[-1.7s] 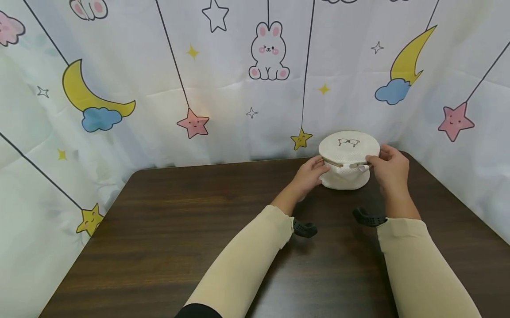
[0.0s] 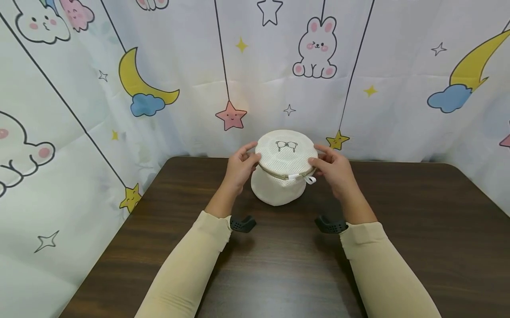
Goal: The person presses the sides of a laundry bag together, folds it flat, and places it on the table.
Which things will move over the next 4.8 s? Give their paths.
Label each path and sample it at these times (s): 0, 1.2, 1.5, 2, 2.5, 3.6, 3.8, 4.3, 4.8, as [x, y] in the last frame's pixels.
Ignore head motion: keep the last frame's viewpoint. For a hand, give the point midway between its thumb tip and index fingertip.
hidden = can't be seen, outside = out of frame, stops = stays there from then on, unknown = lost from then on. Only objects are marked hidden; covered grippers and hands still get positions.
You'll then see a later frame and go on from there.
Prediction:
white round mesh laundry bag: [283, 167] [285, 171] [280, 176] [278, 182] [282, 184] [286, 189] stops
left hand: [261, 148] [266, 160] [262, 167] [262, 176] [266, 180] [276, 178] [284, 177] [288, 181] [288, 187]
right hand: [313, 151] [309, 151] [302, 162] [299, 177] [300, 176] [297, 184] [293, 180] [290, 182] [287, 188]

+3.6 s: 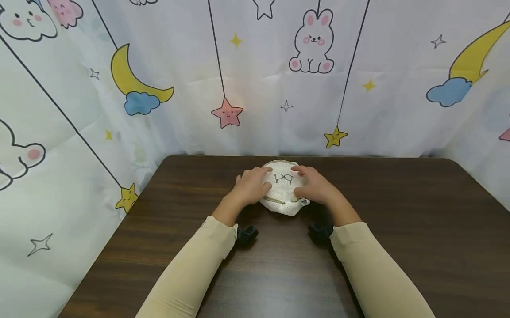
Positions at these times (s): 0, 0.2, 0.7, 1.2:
left hand: [273, 176] [282, 174] [286, 179] [286, 184]
right hand: [295, 182] [291, 178] [288, 180] [285, 185]

